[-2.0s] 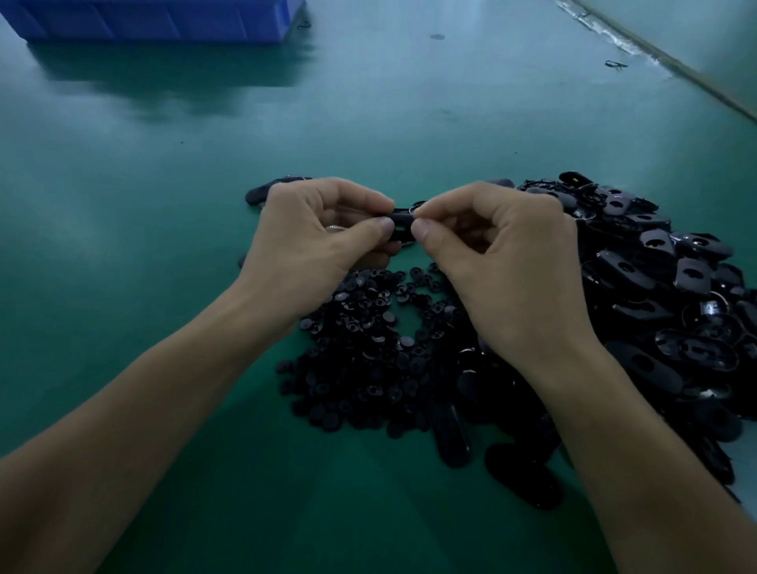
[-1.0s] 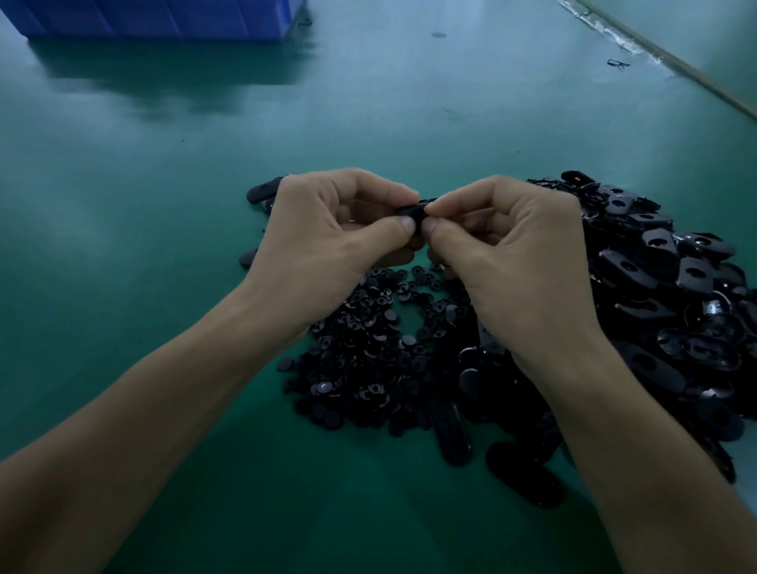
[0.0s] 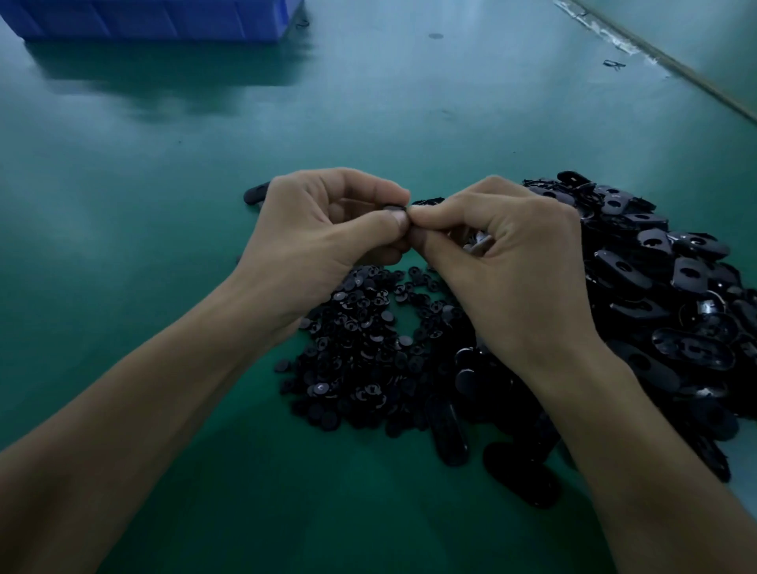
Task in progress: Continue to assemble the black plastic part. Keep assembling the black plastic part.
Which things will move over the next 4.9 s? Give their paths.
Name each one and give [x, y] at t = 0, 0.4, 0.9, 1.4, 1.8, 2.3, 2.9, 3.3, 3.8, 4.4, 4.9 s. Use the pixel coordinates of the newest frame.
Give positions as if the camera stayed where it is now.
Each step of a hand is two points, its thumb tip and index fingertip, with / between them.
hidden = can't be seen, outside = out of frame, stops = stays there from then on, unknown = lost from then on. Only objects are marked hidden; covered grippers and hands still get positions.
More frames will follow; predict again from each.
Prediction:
black oval plastic plate: [396, 214] [406, 214] [409, 225] [409, 227] [403, 234] [324, 210] [310, 217] hidden hidden hidden hidden
black oval plastic plate: hidden hidden hidden hidden hidden [395, 241] [386, 242] [397, 207] [400, 217] [375, 224] [377, 229]
left hand: [401, 221]/[406, 206] [403, 222]/[405, 193] [411, 229]/[402, 204] [415, 240]/[408, 209] [409, 245]/[404, 222] [339, 203]/[326, 195] [323, 208]/[317, 200] [367, 192]/[368, 190] [394, 220]/[392, 201] [367, 218]/[361, 204] [368, 222]/[363, 211]
right hand: [412, 229]/[409, 211] [414, 219]/[408, 195] [419, 230]/[418, 222] [418, 238]/[421, 232] [417, 243]/[411, 233] [462, 221]/[436, 201] [413, 240]/[382, 229] [407, 182]/[379, 186] [416, 213]/[411, 193] [381, 279]/[390, 270] [389, 277]/[394, 290]

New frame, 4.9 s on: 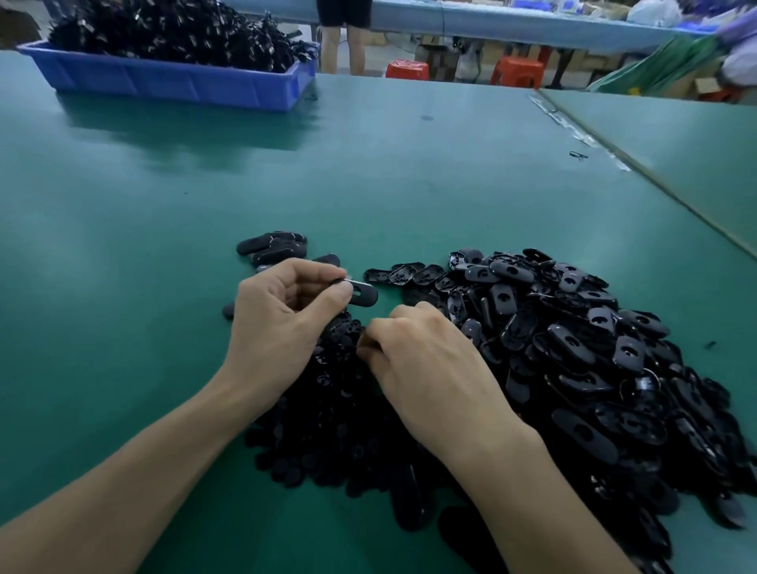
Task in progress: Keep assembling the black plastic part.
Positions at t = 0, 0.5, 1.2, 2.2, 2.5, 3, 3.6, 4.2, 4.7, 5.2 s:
black oval plastic plate: [355, 292] [355, 293] [358, 299] [345, 280] [366, 296] [368, 302] [369, 305] [365, 318] [368, 304] [374, 298]
left hand: [348, 283]/[344, 274] [352, 288]/[351, 276] [355, 293]/[351, 283] [337, 275]/[334, 261] [365, 294]/[362, 280] [363, 301]/[364, 286] [366, 303]/[372, 286] [372, 318]/[383, 298] [376, 304]/[375, 278] [380, 303]/[380, 282]
right hand: [364, 336]/[368, 348] [387, 323]/[390, 332] [381, 343]/[387, 348] [399, 273]/[394, 279] [384, 295]/[382, 300] [386, 295]/[378, 288] [386, 300]/[378, 294] [384, 311]/[384, 312] [385, 305]/[369, 279] [392, 297]/[384, 285]

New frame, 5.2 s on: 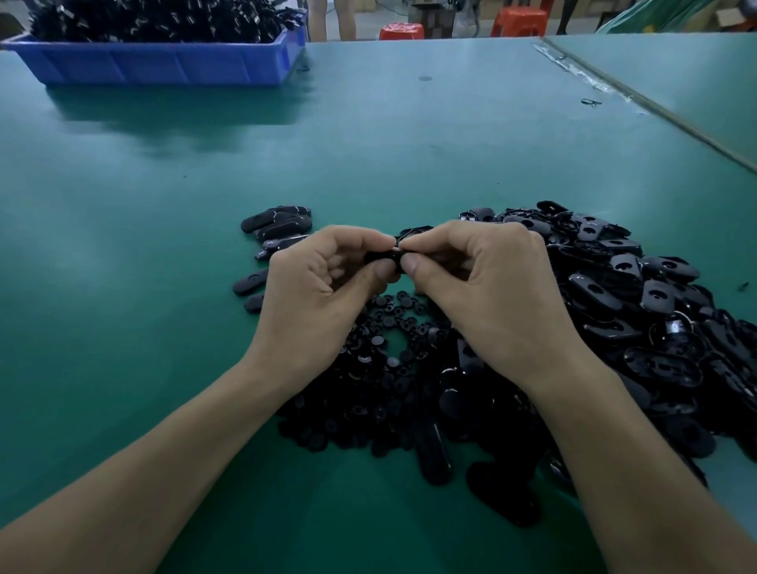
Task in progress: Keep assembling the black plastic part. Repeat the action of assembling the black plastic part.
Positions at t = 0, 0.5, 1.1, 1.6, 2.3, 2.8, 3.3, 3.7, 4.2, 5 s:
black oval plastic plate: [388, 258] [389, 260] [326, 225] [308, 245] hidden hidden hidden hidden hidden hidden
black oval plastic plate: hidden hidden hidden [438, 287] [399, 262] [387, 255] [375, 240] [351, 229] [370, 243] [382, 252]
left hand: [394, 264]/[392, 241] [392, 269]/[395, 247] [329, 227]/[326, 211] [304, 238]/[294, 237] [380, 256]/[382, 248] [376, 246]/[375, 248] [384, 257]/[372, 233] [349, 231]/[364, 206] [360, 244]/[367, 228] [371, 265]/[377, 241]
right hand: [406, 257]/[396, 246] [403, 265]/[396, 251] [445, 220]/[432, 194] [428, 280]/[438, 271] [402, 248]/[388, 248] [395, 261]/[398, 255] [395, 258]/[392, 255] [381, 318]/[380, 313] [403, 266]/[396, 280] [405, 259]/[398, 241]

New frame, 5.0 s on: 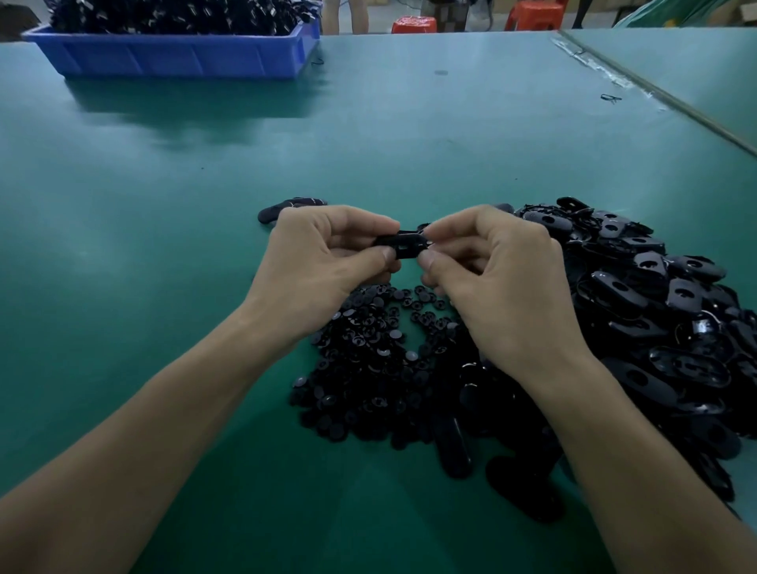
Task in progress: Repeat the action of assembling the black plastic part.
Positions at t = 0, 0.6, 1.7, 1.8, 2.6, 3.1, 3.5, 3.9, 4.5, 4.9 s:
black oval plastic plate: [402, 245] [412, 251] [405, 252] [399, 247] [410, 251] [405, 251] [328, 237] [329, 243] hidden hidden
black oval plastic plate: hidden hidden hidden hidden hidden hidden hidden [453, 286] [409, 263] [417, 251]
left hand: [390, 258]/[398, 234] [410, 269]/[418, 238] [419, 265]/[425, 243] [411, 258]/[415, 242] [408, 264]/[409, 245] [399, 257]/[399, 242] [327, 226]/[326, 221] [332, 236]/[320, 240] [390, 238]/[395, 233] [405, 246]/[407, 234]
right hand: [425, 253]/[420, 234] [423, 252]/[428, 246] [425, 255]/[446, 270] [425, 260]/[432, 271] [418, 258]/[413, 252] [434, 245]/[411, 231] [461, 254]/[449, 237] [445, 287]/[463, 289] [429, 252]/[422, 266] [433, 233]/[422, 240]

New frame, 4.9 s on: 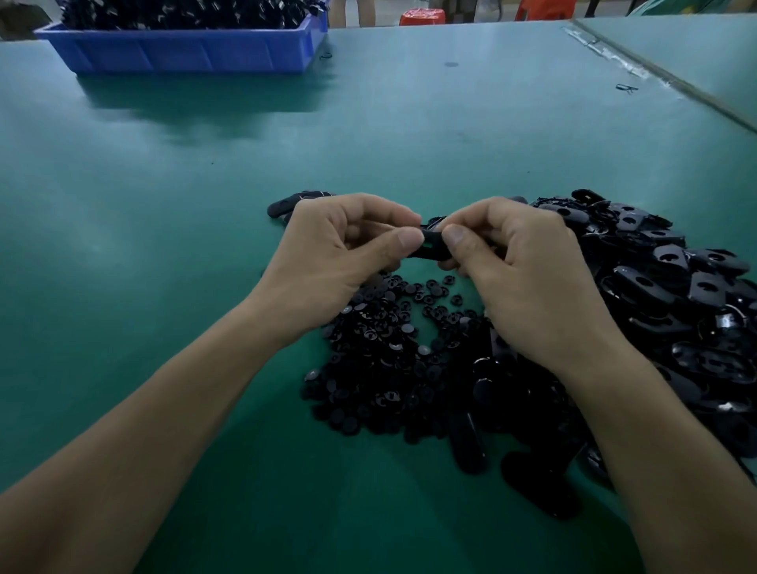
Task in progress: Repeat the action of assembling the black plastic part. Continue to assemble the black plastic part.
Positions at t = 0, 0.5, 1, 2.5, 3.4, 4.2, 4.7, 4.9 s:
black oval plastic plate: [431, 244] [425, 235] [402, 217] [426, 251] [424, 248] [424, 249] [420, 244] [422, 243]
left hand: [418, 239]/[420, 227] [411, 238]/[416, 218] [391, 222]/[391, 206] [410, 256]/[412, 247] [416, 255]/[418, 242] [424, 266]/[428, 246] [418, 255]/[423, 234] [419, 255]/[423, 234]
right hand: [446, 226]/[436, 233] [446, 226]/[438, 217] [420, 300]/[428, 301] [453, 219]/[424, 226] [431, 248]/[427, 233] [431, 252]/[444, 249] [433, 251]/[422, 224] [429, 254]/[421, 240]

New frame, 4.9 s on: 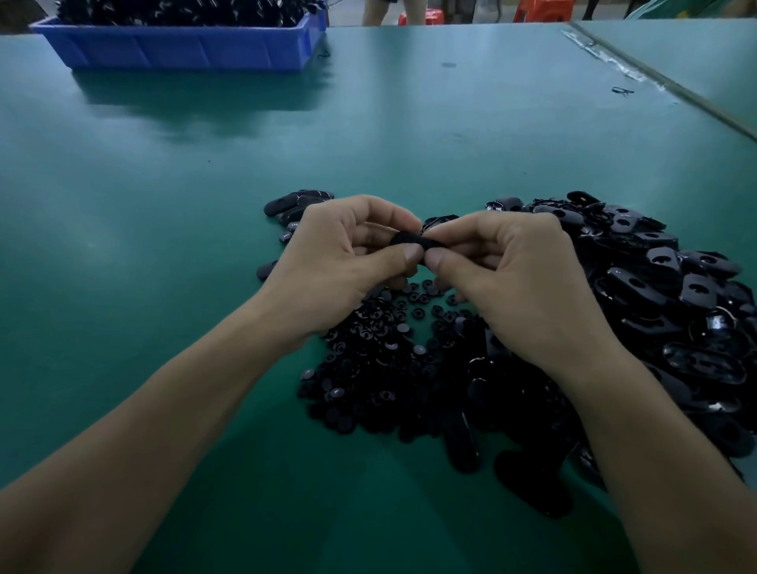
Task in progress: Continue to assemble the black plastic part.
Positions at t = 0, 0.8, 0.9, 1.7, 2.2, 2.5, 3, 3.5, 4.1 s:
black oval plastic plate: [418, 243] [420, 249] [416, 245] [317, 233] hidden hidden hidden hidden hidden
black oval plastic plate: hidden hidden hidden hidden [421, 214] [409, 240] [392, 224] stops
left hand: [415, 255]/[418, 234] [419, 261]/[420, 242] [407, 251]/[409, 234] [339, 226]/[332, 209] [403, 228]/[400, 218] [405, 235]/[403, 230] [382, 227]/[384, 208] [378, 222]/[383, 211] [383, 229]/[388, 211]
right hand: [425, 254]/[417, 240] [430, 255]/[423, 249] [443, 242]/[423, 231] [454, 245]/[431, 241] [428, 202]/[420, 183] [410, 235]/[419, 230] [423, 261]/[414, 257] [407, 281]/[419, 279] [423, 288]/[420, 285]

